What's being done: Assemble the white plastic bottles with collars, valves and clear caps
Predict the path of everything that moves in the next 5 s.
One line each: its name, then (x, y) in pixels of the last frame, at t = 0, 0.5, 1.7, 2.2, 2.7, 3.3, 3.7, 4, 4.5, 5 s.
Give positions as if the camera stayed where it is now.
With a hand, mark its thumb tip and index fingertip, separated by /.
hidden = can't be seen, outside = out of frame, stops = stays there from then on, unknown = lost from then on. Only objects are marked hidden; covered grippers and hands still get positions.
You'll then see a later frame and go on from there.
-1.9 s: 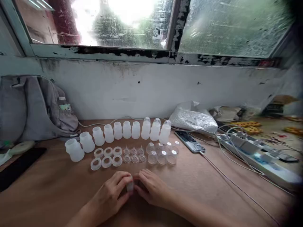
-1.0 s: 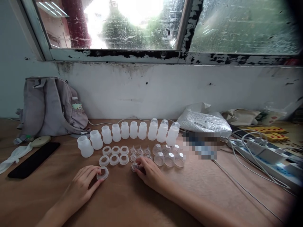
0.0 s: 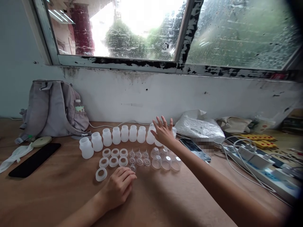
white plastic bottle: (151, 136) (144, 151) (134, 193) (125, 194) (129, 196) (130, 195) (132, 194) (135, 197) (132, 189) (133, 184)
clear dome cap: (160, 136) (173, 154) (163, 181) (185, 152) (191, 157) (185, 163) (184, 160) stops
white screw collar: (155, 138) (160, 151) (155, 186) (146, 183) (148, 187) (149, 185) (151, 185) (154, 190) (152, 187) (151, 181)
clear nipple valve: hidden (168, 152) hidden (152, 180) (155, 184) (155, 182) (157, 182) (160, 187) (159, 185) (157, 180)
left hand: (130, 183)/(138, 180) (130, 184)/(129, 171) (138, 201)/(131, 186) (124, 200)/(121, 180) (127, 201)/(130, 184) (127, 199)/(129, 183) (129, 200)/(132, 181) (133, 205)/(134, 184) (128, 178)/(129, 189) (130, 174)/(130, 185)
right hand: (153, 129)/(153, 121) (168, 157)/(168, 147) (159, 180)/(153, 177) (182, 150)/(181, 146) (187, 158)/(186, 154) (184, 156)/(185, 152) (154, 180)/(148, 181) (153, 187)/(150, 185) (156, 200)/(150, 188) (159, 171)/(163, 184)

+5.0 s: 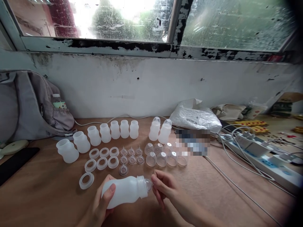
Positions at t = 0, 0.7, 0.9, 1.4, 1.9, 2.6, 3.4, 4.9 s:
white plastic bottle: (122, 191) (121, 188) (121, 184) (119, 177) (134, 157) (142, 132) stops
white screw collar: (142, 187) (142, 182) (151, 168) (146, 188) (145, 190) (145, 190) (136, 183) (122, 189)
clear nipple valve: (149, 185) (149, 180) (158, 168) (147, 185) (145, 186) (145, 186) hidden (127, 186)
left hand: (116, 182)/(119, 193) (115, 179)/(119, 191) (111, 177)/(115, 189) (114, 180)/(117, 175) (118, 194)/(114, 171) (114, 189)/(120, 177) (117, 197)/(126, 188) (118, 198)/(125, 183)
right hand: (151, 175)/(157, 189) (153, 179)/(155, 181) (162, 168)/(162, 170) (149, 180)/(149, 178) (147, 160)/(151, 164) (145, 128)/(145, 127) (130, 185)/(136, 184) (131, 192)/(128, 190)

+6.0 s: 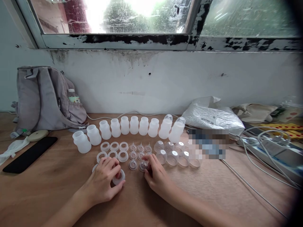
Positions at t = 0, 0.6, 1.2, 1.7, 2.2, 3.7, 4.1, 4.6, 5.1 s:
white screw collar: (119, 177) (113, 168) (112, 168) (112, 169) hidden hidden (111, 167) stops
white plastic bottle: (165, 131) (165, 131) (165, 131) (165, 131) (164, 137) (139, 172) (112, 143) (138, 155) (141, 163)
clear dome cap: (168, 119) (168, 119) (168, 119) (168, 119) (177, 118) (208, 118) (166, 173) (170, 173) (170, 173)
white screw collar: (167, 123) (167, 123) (167, 123) (169, 123) (173, 123) (153, 163) (124, 137) (149, 147) (162, 154)
clear nipple valve: hidden hidden hidden hidden hidden (162, 158) (133, 133) (158, 143) (167, 142)
left hand: (122, 179)/(117, 179) (112, 168)/(115, 166) (109, 165)/(115, 161) (110, 164)/(117, 160) (142, 154)/(140, 137) (155, 181)/(140, 167) (122, 147)/(114, 137) (150, 160)/(140, 145) unknown
right hand: (149, 170)/(142, 161) (148, 169)/(144, 163) (151, 167)/(144, 161) (168, 123)/(168, 117) (178, 118)/(175, 110) (218, 117)/(213, 108) (169, 176)/(162, 167) (146, 144)/(148, 145) (158, 164)/(155, 147)

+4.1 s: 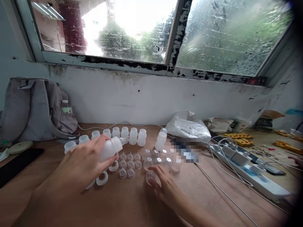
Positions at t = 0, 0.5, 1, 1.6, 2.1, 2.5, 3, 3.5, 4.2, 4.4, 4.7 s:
white plastic bottle: (107, 150) (127, 159) (129, 167) (130, 177) (121, 159) (128, 165) (141, 148) (151, 139) stops
white screw collar: (117, 144) (136, 152) (143, 155) (145, 150) (142, 183) (139, 185) (139, 185) (139, 185) (140, 178) (138, 166) (139, 161)
clear nipple valve: (124, 141) (142, 148) (147, 147) (148, 142) (141, 178) (139, 182) (139, 182) (139, 182) (140, 175) (136, 163) (134, 162)
left hand: (115, 153)/(108, 145) (136, 163)/(129, 151) unknown
right hand: (153, 179)/(148, 172) (134, 149)/(136, 151) (141, 163)/(140, 151) (149, 138)/(147, 141) (136, 171)/(142, 172) (147, 145)/(144, 149) (150, 140)/(150, 142) (156, 134)/(153, 135) (155, 133)/(151, 131) (145, 140)/(142, 140) (136, 171)/(137, 164)

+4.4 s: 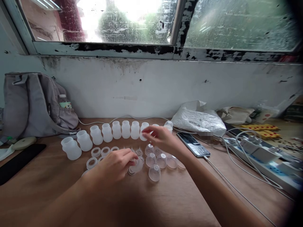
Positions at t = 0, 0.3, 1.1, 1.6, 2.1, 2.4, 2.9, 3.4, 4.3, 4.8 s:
white screw collar: (136, 165) (137, 160) (155, 155) (155, 153) (134, 149) (111, 183) (113, 179) (110, 179) (108, 177) (105, 176)
clear nipple valve: (134, 162) (132, 161) (142, 169) stops
white plastic bottle: (166, 135) (166, 135) (166, 135) (166, 135) (166, 135) (166, 135) (166, 135) (164, 136) (134, 151) (132, 193)
clear dome cap: (169, 125) (169, 125) (169, 125) (169, 125) (169, 125) (169, 125) (169, 125) (169, 124) (162, 129) (149, 151)
white screw collar: (168, 129) (168, 129) (168, 129) (168, 129) (168, 129) (168, 129) (168, 129) (165, 130) (148, 136) (143, 164)
clear nipple valve: hidden hidden hidden hidden hidden hidden hidden hidden (159, 130) (148, 151)
left hand: (131, 161)/(137, 164) (130, 156)/(136, 156) (144, 174)/(143, 168) (142, 173)/(144, 168) (122, 141)/(123, 137) (111, 135)/(112, 131) (115, 149)/(112, 154) (111, 175)/(111, 170) (139, 166)/(129, 132) (148, 187)/(152, 182)
right hand: (145, 136)/(142, 135) (133, 172)/(136, 162) (157, 163)/(149, 153) (153, 161)/(149, 152) (128, 158)/(129, 146) (112, 193)/(110, 179) (120, 168)/(115, 160) (165, 121)/(166, 112) (153, 134)/(150, 121) (149, 147)/(142, 139)

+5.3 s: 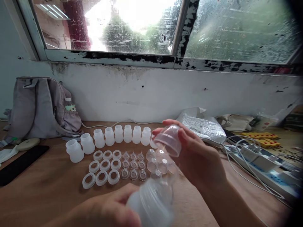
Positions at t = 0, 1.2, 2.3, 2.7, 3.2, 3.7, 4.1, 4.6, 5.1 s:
white plastic bottle: (140, 208) (133, 172) (132, 185) (132, 190) (124, 188) (120, 162) (119, 154) (130, 177) (172, 133)
clear dome cap: (169, 140) (164, 184) (169, 183) stops
white screw collar: (155, 201) (142, 167) (143, 168) (145, 160) (144, 159) (142, 157) (136, 190) (137, 192) (136, 190)
clear nipple valve: (164, 187) (150, 165) (148, 156) (148, 152) (148, 152) (147, 152) (137, 186) stops
left hand: (142, 225)/(158, 226) (141, 183)/(131, 171) unknown
right hand: (176, 130)/(160, 124) (149, 186)/(148, 172) (143, 171)/(136, 151) (151, 144)/(151, 150) (153, 147)/(151, 147) (149, 152)/(148, 153) (140, 184)/(137, 182) (140, 156)/(149, 165) (176, 128)/(175, 129)

